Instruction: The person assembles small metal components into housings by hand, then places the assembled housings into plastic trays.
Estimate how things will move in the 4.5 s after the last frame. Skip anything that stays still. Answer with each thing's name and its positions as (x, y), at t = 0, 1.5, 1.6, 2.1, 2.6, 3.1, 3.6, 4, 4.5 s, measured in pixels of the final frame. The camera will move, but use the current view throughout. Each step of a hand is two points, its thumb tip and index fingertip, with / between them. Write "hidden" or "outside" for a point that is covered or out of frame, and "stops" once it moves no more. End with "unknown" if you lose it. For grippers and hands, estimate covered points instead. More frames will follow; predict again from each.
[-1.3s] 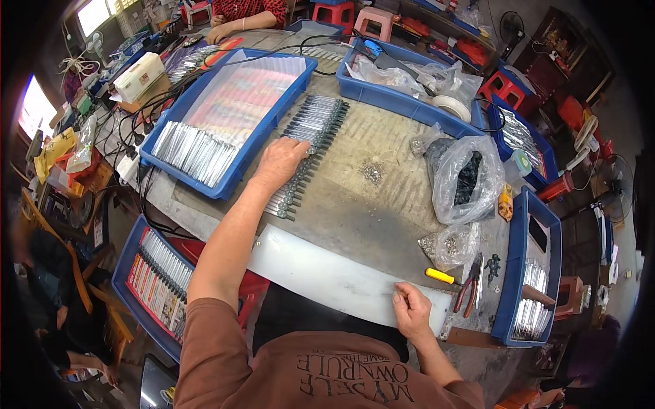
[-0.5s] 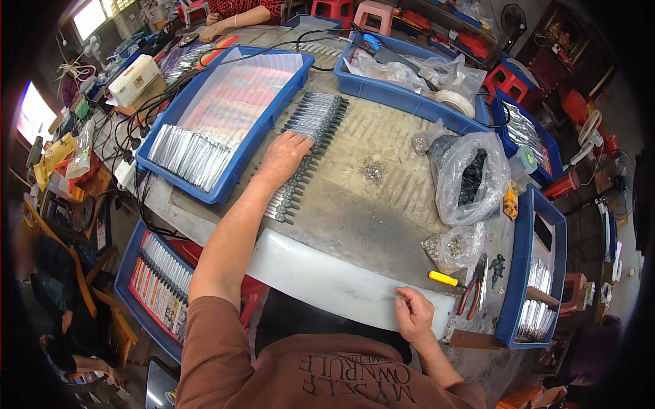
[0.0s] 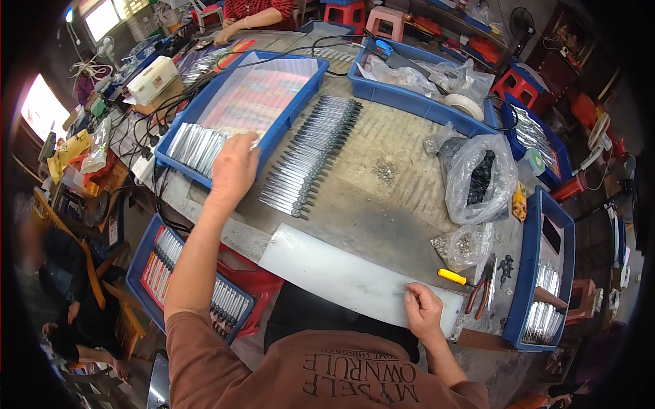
silver metal compass leg: hidden (299, 202) (329, 240) (378, 293) (356, 269) (357, 272) (354, 278) (404, 300) (387, 291)
silver metal compass leg: hidden hidden hidden hidden hidden hidden (536, 296) (473, 310) (393, 302)
left hand: (257, 150)/(256, 139) (305, 202)/(306, 200) (334, 235)/(335, 231) (383, 300)/(389, 289) (360, 266)/(356, 262) (362, 266)/(359, 263) (359, 269)/(359, 266) (407, 298)/(410, 296) (392, 290)/(398, 291)
right hand: (409, 295)/(410, 287) (407, 292)/(407, 287) (400, 296)/(400, 291) (373, 319)/(372, 323) (536, 294)/(534, 291) (519, 317)/(522, 316) (530, 308)/(532, 310) (466, 307)/(466, 307) (391, 312)/(392, 310)

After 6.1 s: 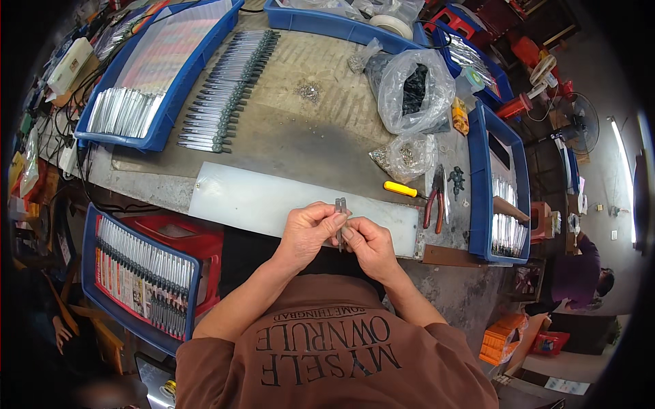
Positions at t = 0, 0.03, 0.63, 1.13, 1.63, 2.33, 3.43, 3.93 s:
silver metal compass leg: (338, 217) (338, 217) (339, 216) (339, 217) (337, 223) (346, 212) (338, 200) (340, 201)
silver metal compass leg: (344, 217) (344, 217) (345, 216) (344, 217) (342, 224) (349, 215) (340, 204) (341, 204)
left hand: (341, 216)/(349, 213) (341, 215)/(349, 213) (343, 215)/(348, 216) (342, 216)/(348, 215) (340, 226)/(338, 229) (349, 215)/(349, 201) (335, 206)/(332, 197) (337, 208)/(332, 199)
right hand: (344, 228)/(341, 231) (344, 228)/(342, 231) (345, 229)/(342, 233) (343, 229)/(340, 233) (352, 224)/(352, 223) (357, 201)/(361, 204) (402, 108)/(404, 108) (401, 114)/(402, 110)

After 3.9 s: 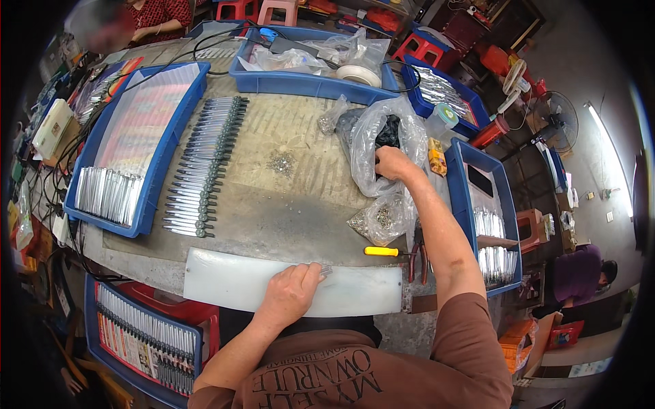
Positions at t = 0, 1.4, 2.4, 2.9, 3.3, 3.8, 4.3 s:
silver metal compass leg: (323, 271) (328, 283) (327, 292) (327, 300) (329, 302) (329, 297) (330, 295)
silver metal compass leg: (325, 274) (329, 286) (328, 295) (329, 303) (330, 305) (330, 301) (332, 298)
dark plastic compass head: hidden (342, 280) (341, 290) (336, 298) (338, 299) (339, 294) (340, 292)
left hand: (322, 278)/(316, 271) (324, 291)/(319, 283) (324, 297)/(322, 290) (326, 303)/(323, 295) (329, 307)/(326, 294) (329, 302)/(324, 292) (327, 299)/(327, 290)
right hand: (377, 166)/(378, 161) (350, 269)/(342, 270) (341, 294)/(340, 281) (338, 303)/(336, 292) (341, 304)/(338, 294) (342, 299)/(341, 288) (345, 294)/(343, 285)

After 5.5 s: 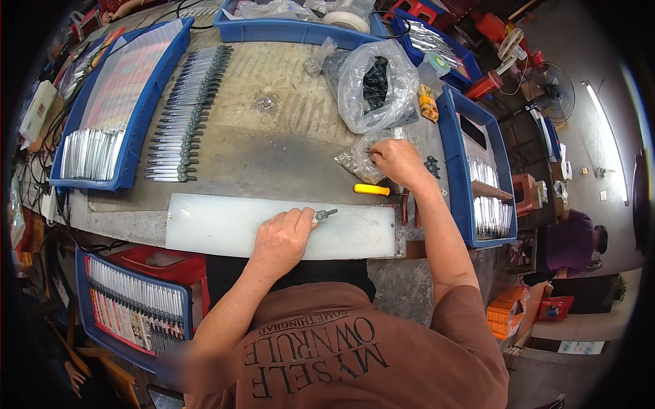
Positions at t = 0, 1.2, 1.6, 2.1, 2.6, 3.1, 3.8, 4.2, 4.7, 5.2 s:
tiny metal fastener: hidden (375, 150) (379, 146) (325, 207) (328, 211) (327, 215) hidden hidden hidden hidden
right hand: (376, 152)/(376, 150) (377, 151)/(377, 149) (381, 148)/(381, 148) (330, 209)/(331, 205) (334, 211)/(335, 208) (335, 216)/(333, 211) (378, 151)/(378, 152) (378, 154)/(377, 155) (377, 152)/(376, 154) (384, 147)/(382, 145)

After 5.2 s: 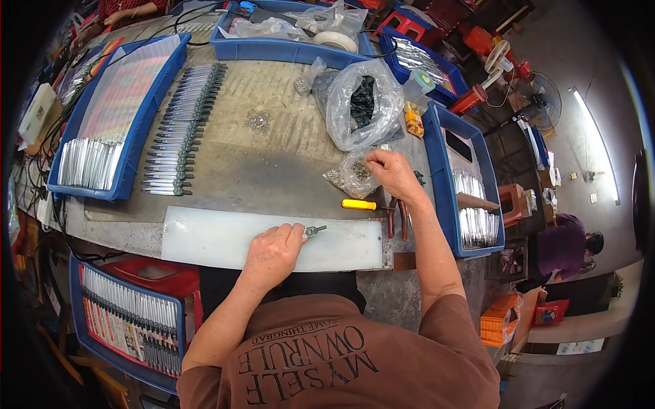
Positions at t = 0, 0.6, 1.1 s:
right hand: (370, 164)/(369, 162) (364, 172)/(364, 175) (365, 167)/(368, 167)

